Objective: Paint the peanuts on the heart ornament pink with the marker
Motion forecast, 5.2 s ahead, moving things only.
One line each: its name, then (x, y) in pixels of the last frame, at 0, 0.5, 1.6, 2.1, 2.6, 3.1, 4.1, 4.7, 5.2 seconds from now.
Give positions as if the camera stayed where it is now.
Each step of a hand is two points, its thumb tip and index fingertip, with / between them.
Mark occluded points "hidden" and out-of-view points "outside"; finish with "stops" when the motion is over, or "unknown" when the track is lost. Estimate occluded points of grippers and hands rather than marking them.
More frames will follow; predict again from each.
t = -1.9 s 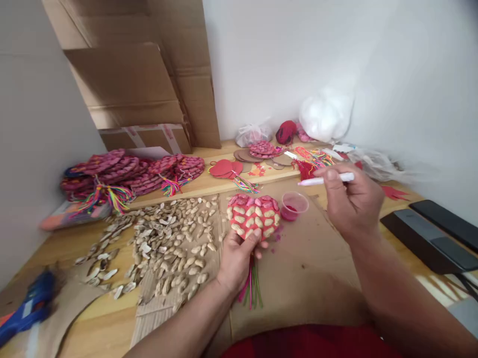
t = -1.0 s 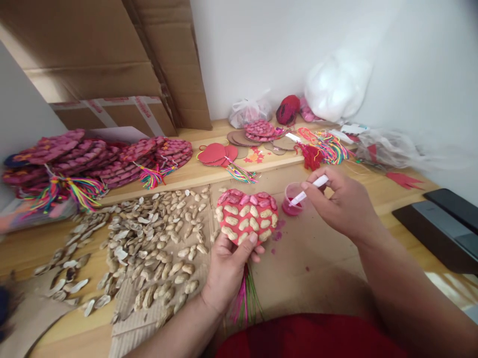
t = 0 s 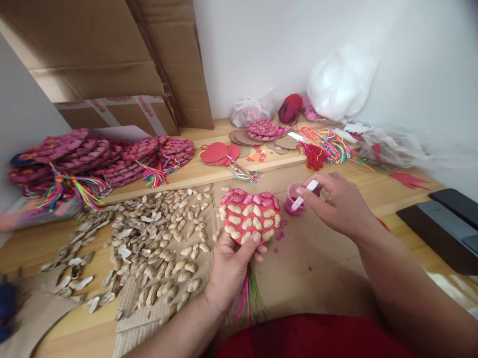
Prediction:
red heart ornament with peanut shells: (250, 217) (251, 216) (251, 216) (254, 217) (258, 218) stops
white marker with pink tip: (305, 195) (306, 194) (304, 195) (317, 188) (295, 198) (277, 215) (275, 216) (280, 207) (282, 215)
left hand: (260, 232)/(253, 230) (261, 232)/(253, 230) (263, 232)/(253, 232) (265, 233)/(254, 231) (269, 235)/(261, 234) (268, 236)/(267, 235) (269, 239)/(266, 237) (267, 239)/(267, 235) (264, 238)/(267, 230)
right hand: (297, 188)/(302, 194) (299, 187)/(305, 194) (298, 189)/(308, 196) (310, 182)/(316, 184) (290, 197)/(288, 194) (271, 218)/(265, 210) (271, 220)/(265, 214) (277, 212)/(273, 204) (278, 218)/(273, 213)

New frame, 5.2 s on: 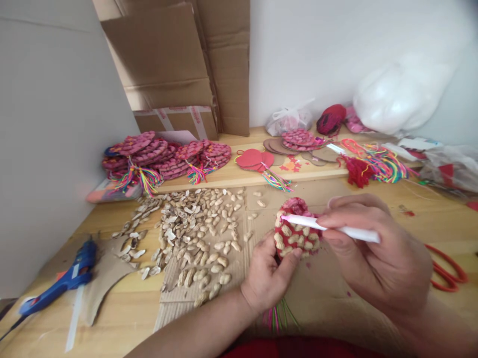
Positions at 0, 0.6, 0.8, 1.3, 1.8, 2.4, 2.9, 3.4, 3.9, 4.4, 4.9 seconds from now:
red heart ornament with peanut shells: (297, 230) (295, 229) (296, 229) (296, 228) (296, 228) (296, 228) (289, 222) stops
white marker with pink tip: (330, 227) (341, 224) (346, 225) (349, 219) (344, 221) (343, 220) (377, 204) (356, 214) (353, 214) (361, 213) (381, 212)
left hand: (300, 249)/(302, 241) (299, 247)/(302, 238) (303, 250)/(303, 239) (299, 248)/(305, 238) (299, 248)/(304, 233) (299, 248)/(305, 236) (292, 240)/(290, 239) (291, 241)/(291, 244) (293, 241)/(293, 240) (293, 242)/(294, 240) (293, 241)/(298, 236)
right hand: (324, 230)/(321, 223) (330, 228)/(329, 219) (336, 227)/(335, 218) (340, 222)/(340, 217) (341, 223)/(338, 218) (339, 223)/(336, 218) (375, 195)/(374, 196) (349, 206)/(356, 215) (346, 206)/(354, 216) (358, 201)/(364, 211) (355, 217)/(353, 210)

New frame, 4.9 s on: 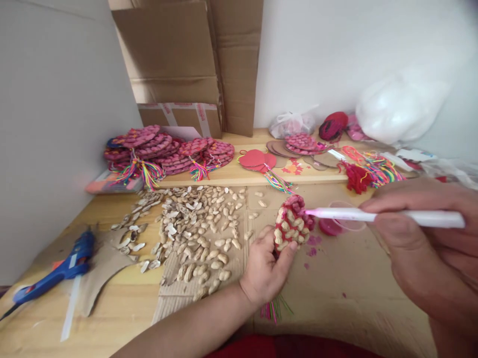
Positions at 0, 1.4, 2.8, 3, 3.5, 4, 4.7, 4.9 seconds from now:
white marker with pink tip: (384, 216) (332, 219) (343, 212) (344, 211) (351, 208) (337, 219) (337, 214) (338, 215)
right hand: (359, 220)/(357, 213) (321, 223)/(320, 217) (335, 217)/(335, 214) (339, 213)/(338, 211) (347, 208)/(346, 207) (331, 222)/(331, 215) stops

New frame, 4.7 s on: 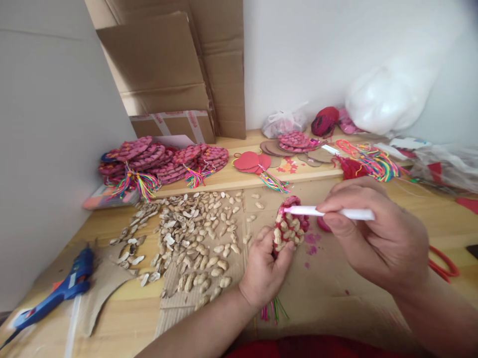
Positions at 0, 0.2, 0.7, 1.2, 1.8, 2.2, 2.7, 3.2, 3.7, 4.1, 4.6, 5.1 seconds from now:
white marker with pink tip: (329, 212) (329, 212) (321, 220) (321, 219) (318, 229) (315, 229) (318, 227) (312, 227) (324, 224) (329, 222) (328, 218) (334, 212)
left hand: (291, 242)/(295, 235) (291, 242)/(295, 235) (289, 243)/(289, 249) (290, 242)/(288, 251) (291, 243)/(287, 254) (291, 242)/(287, 251) (290, 242)/(288, 249) (290, 242)/(289, 249) (291, 244)/(291, 251) stops
right hand: (324, 217)/(323, 211) (323, 217)/(322, 210) (317, 224)/(312, 219) (317, 224)/(315, 220) (311, 232)/(308, 228) (309, 231)/(308, 230) (310, 226)/(305, 227) (307, 229)/(305, 228) (317, 227)/(313, 223) (320, 222)/(318, 219) (322, 219)/(319, 216) (327, 215)/(325, 212)

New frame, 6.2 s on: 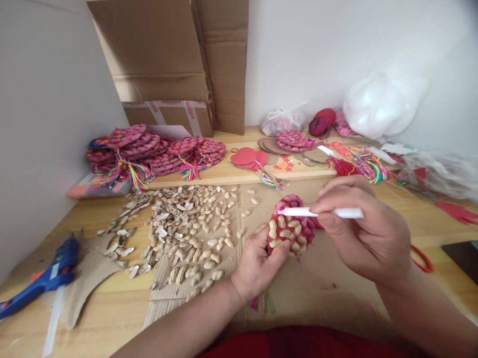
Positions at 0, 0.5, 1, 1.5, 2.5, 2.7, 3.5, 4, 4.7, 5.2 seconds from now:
white marker with pink tip: (320, 212) (318, 211) (320, 209) (320, 214) (308, 209) (306, 207) (304, 213) (299, 214) stops
left hand: (289, 241)/(293, 240) (288, 238)/(287, 242) (287, 240)/(289, 238) (288, 238)/(287, 243) (288, 236)/(280, 243) stops
right hand: (319, 215)/(317, 211) (312, 215)/(310, 212) (316, 213)/(312, 209) (313, 217)/(311, 213) (305, 214)/(302, 209) (303, 215)/(300, 210) (302, 217)/(298, 214) (300, 218)/(295, 217) stops

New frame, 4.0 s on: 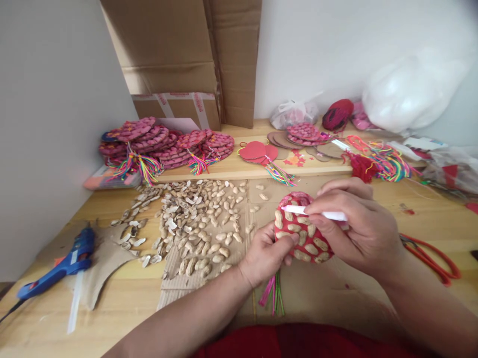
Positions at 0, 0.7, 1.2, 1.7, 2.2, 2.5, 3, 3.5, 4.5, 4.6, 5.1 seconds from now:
red heart ornament with peanut shells: (302, 230) (302, 231) (302, 231) (301, 231) (301, 230) (304, 231) (306, 233) (305, 229) (310, 235) (313, 236) (316, 241)
white marker with pink tip: (314, 212) (315, 213) (315, 211) (309, 214) (316, 213) (314, 208) (316, 202) (377, 194) (360, 201) (376, 199) (343, 218)
right hand: (315, 216)/(311, 214) (312, 217)/(309, 213) (313, 217)/(307, 215) (308, 218)/(304, 215) (313, 217)/(309, 213) (314, 213)/(309, 209) (315, 209)/(311, 203) (374, 187)/(373, 191) (359, 194)/(361, 198) (366, 193)/(367, 195) (342, 221)/(337, 213)

